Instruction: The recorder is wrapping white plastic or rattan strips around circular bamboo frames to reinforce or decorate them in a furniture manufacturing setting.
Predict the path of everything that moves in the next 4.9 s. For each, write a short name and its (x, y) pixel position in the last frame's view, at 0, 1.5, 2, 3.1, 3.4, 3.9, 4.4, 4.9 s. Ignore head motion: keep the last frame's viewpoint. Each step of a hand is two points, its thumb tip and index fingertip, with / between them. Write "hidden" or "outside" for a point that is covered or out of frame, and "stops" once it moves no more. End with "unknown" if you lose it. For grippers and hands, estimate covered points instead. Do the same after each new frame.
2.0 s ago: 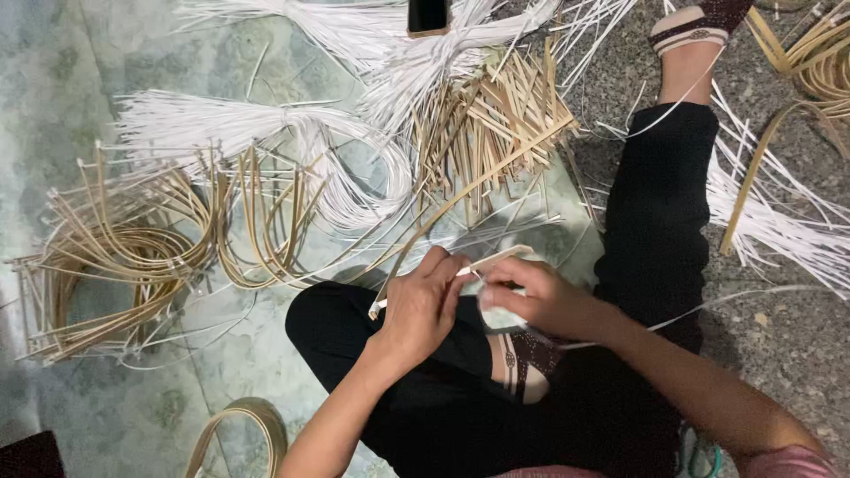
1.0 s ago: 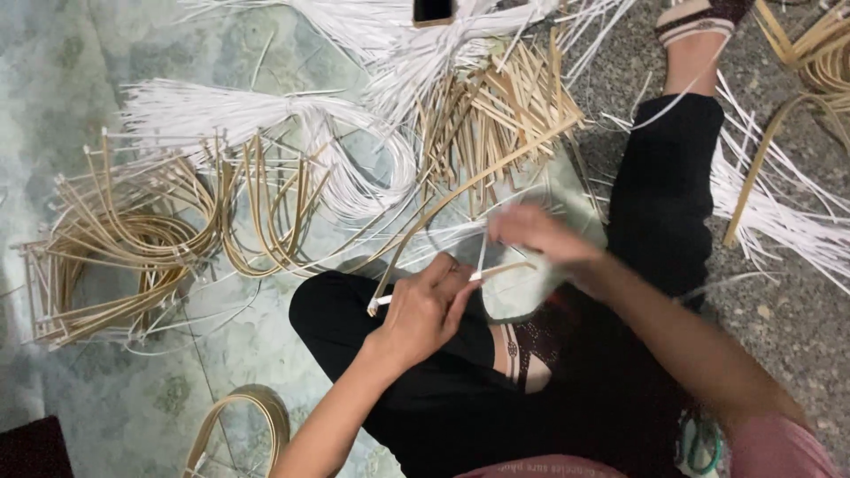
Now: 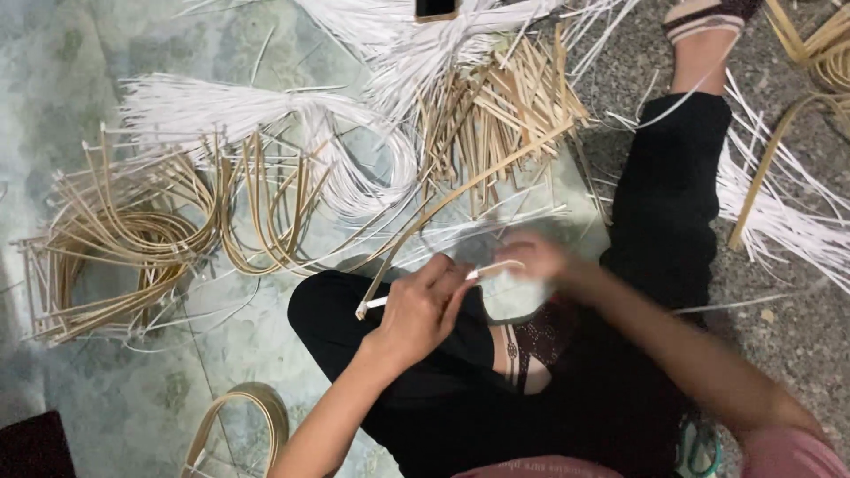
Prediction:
bent bamboo frame with crossbar: (446, 198) (437, 204) (428, 206) (433, 204) (428, 212) (429, 211) (431, 213) (447, 187)
white wrapping strip: (511, 266) (486, 303) (487, 318) (497, 281) (493, 322) (500, 338) (524, 337) (528, 336)
left hand: (466, 287)/(471, 267) (462, 276)/(465, 260) (450, 286)/(459, 261) (472, 295)/(478, 277) (461, 292)/(467, 272) (471, 291)/(473, 273) (479, 301)/(485, 282) (483, 279)/(486, 276)
right hand: (497, 259)/(497, 270) (494, 313)/(483, 315) (509, 337)/(513, 340) (531, 280)/(526, 297) (504, 332)/(514, 342) (507, 349)/(516, 354) (527, 338)/(536, 353) (528, 297)/(511, 282)

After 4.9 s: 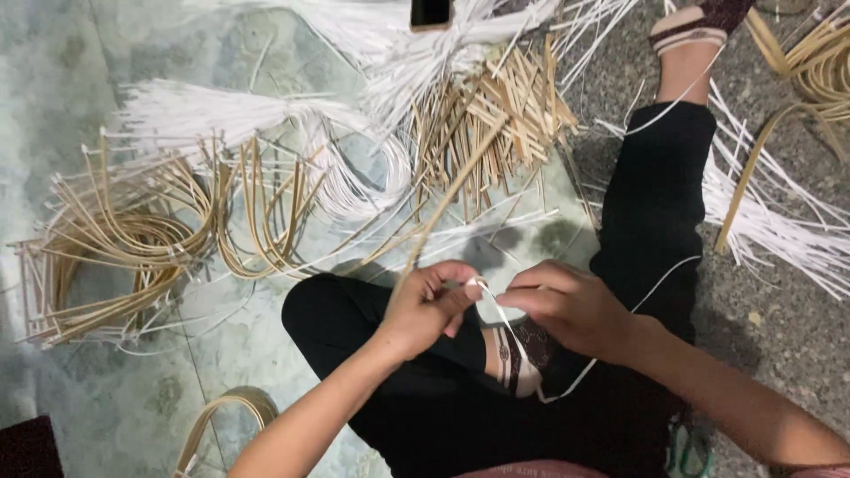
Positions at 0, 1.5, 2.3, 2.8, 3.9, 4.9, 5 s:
bent bamboo frame with crossbar: (445, 202) (446, 368) (321, 428) (333, 419) stops
white wrapping strip: (521, 348) (546, 359) (494, 382) (453, 362) (498, 367) (500, 397) (501, 403)
left hand: (479, 291)/(481, 288) (476, 178)/(488, 160) (453, 342)/(465, 329) (504, 381)/(478, 351) (485, 375)/(491, 352) (460, 374)/(486, 340) (462, 377)/(489, 342)
right hand: (521, 309)/(505, 293) (560, 282)/(558, 274) (482, 333)/(479, 323) (467, 326)/(473, 324) (502, 347)/(511, 356) (510, 413)/(504, 405) (511, 423)/(512, 415)

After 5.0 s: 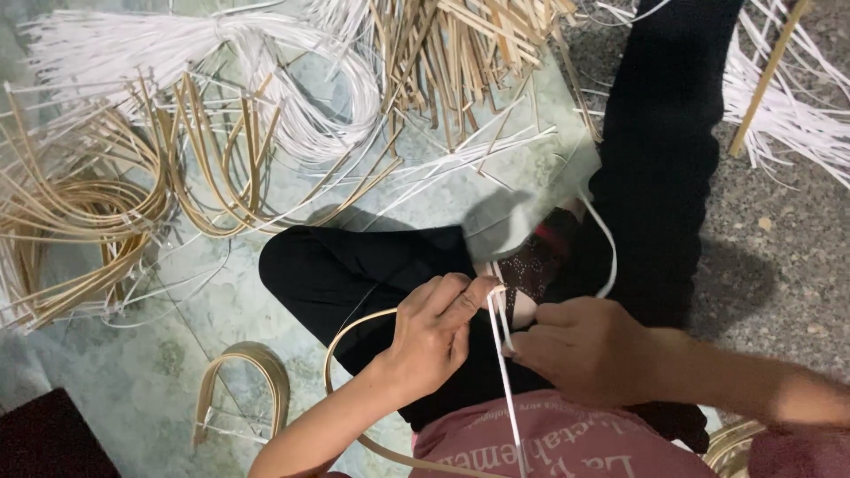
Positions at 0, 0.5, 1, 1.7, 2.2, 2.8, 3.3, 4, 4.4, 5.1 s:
bent bamboo frame with crossbar: (327, 372) (330, 370) (343, 347) (361, 397) (361, 378) (363, 389) (359, 366) (355, 390) (347, 393) (348, 397)
white wrapping strip: (509, 339) (506, 292) (508, 251) (493, 245) (489, 254) (517, 263) (492, 258) (622, 292) (500, 227) (497, 221)
left hand: (465, 315)/(492, 277) (460, 291)/(481, 272) (457, 238)/(469, 221) (466, 253)/(479, 235) (490, 297)/(511, 282) (467, 268)/(479, 247) (468, 265)/(480, 240) (429, 213)/(436, 191) (442, 228)/(454, 210) (447, 229)/(460, 208)
right hand: (520, 359)/(521, 351) (521, 269)/(531, 295) (484, 243)/(474, 221) (510, 266)/(497, 238) (504, 247)/(499, 267) (509, 274)/(497, 256) (495, 256)/(488, 249) (647, 305)/(628, 300) (498, 230)/(500, 220) (488, 222)/(491, 214)

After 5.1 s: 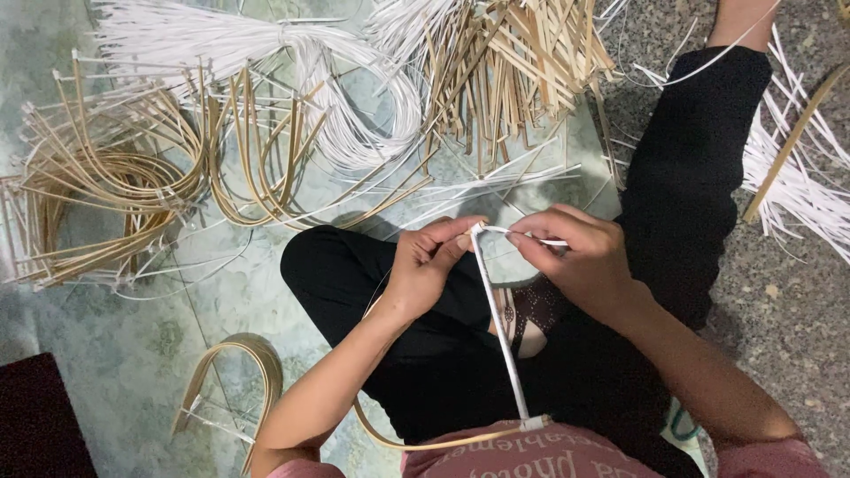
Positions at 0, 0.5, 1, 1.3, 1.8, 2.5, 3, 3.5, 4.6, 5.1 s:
bent bamboo frame with crossbar: (355, 392) (349, 362) (347, 360) (351, 366) (363, 398) (401, 386) (346, 436) (326, 434) (265, 170) (312, 150)
white wrapping strip: (525, 236) (531, 246) (533, 246) (520, 247) (519, 290) (515, 271) (471, 272) (415, 221) (481, 228) hidden
left hand: (471, 239)/(486, 222) (477, 256)/(495, 234) (480, 259)/(496, 237) (484, 261)/(496, 244) (489, 263)/(496, 256) (484, 268)/(502, 247) (502, 302)/(520, 288) (522, 318)/(540, 318) (262, 176)/(273, 157) unknown
right hand: (515, 236)/(520, 229) (510, 246)/(515, 238) (512, 253)/(516, 244) (501, 259)/(502, 240) (488, 292)/(477, 281) (524, 319)/(537, 324) (562, 250)/(535, 234) (426, 237)/(436, 237) (520, 262)/(509, 264) (699, 350)/(699, 346)

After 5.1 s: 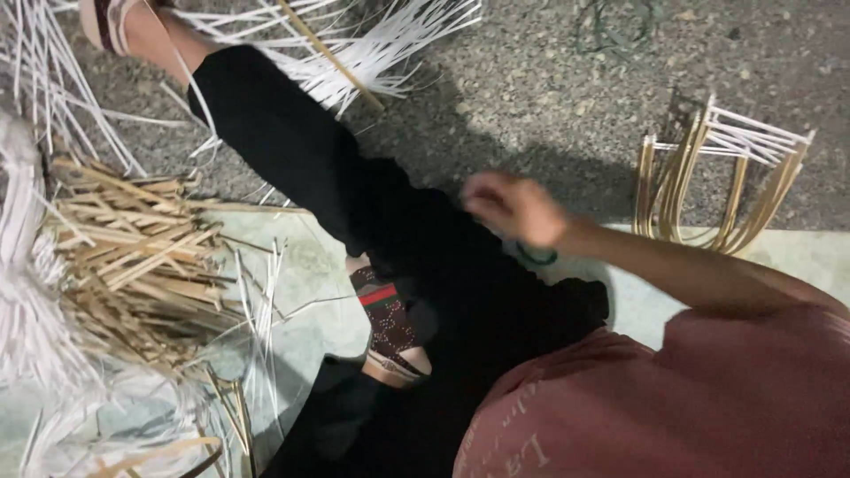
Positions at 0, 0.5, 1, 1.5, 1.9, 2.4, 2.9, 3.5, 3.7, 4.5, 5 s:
bent bamboo frame with crossbar: outside outside (122, 449) outside outside stops
green-handled scissors: (534, 250) (485, 219) (373, 426) (363, 413) (349, 265) hidden hidden hidden hidden hidden hidden
right hand: (471, 223)/(471, 215) (506, 235)/(506, 224) (397, 425)/(391, 404) (378, 404)/(386, 383) (373, 238)/(369, 232) (471, 145)/(469, 128) (277, 253)/(271, 251) (300, 264)/(297, 264) (302, 261)/(300, 261) (310, 241)/(309, 242) (214, 242)/(206, 242)

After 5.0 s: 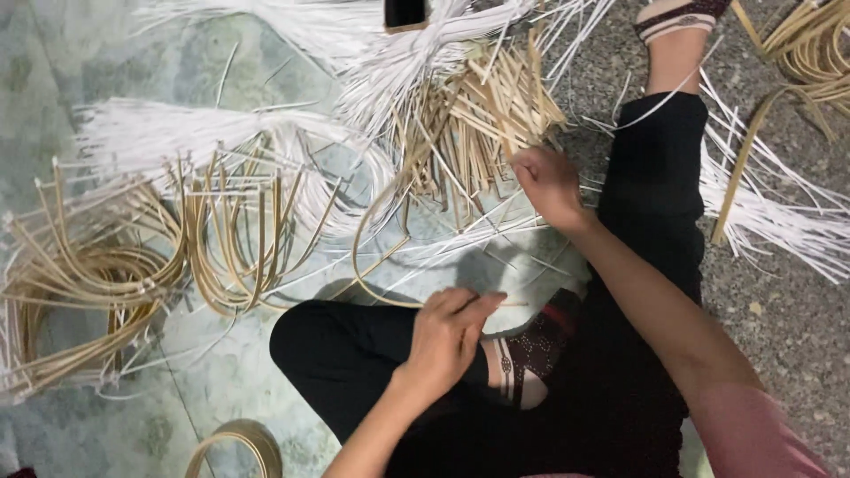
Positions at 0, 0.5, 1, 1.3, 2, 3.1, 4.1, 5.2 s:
long curved bamboo strip: (356, 252) (363, 245) (366, 241) (365, 239) (361, 240) (341, 230) (444, 309) (402, 253)
short bamboo stick: hidden hidden hidden hidden (491, 185) (527, 185) (487, 290) (476, 307)
left hand: (480, 318)/(498, 296) (484, 324)/(499, 305) (480, 317)/(492, 299) (478, 321)/(491, 302) (475, 319)/(486, 303) (456, 315)/(468, 297) (465, 312)/(453, 275) (493, 332)/(491, 315)
right hand: (519, 164)/(515, 158) (527, 160)/(527, 150) (502, 193)/(502, 180) (505, 167)/(512, 153) (509, 205)/(518, 197) (524, 189)/(521, 184) (497, 293)/(495, 278) (509, 333)/(507, 312)

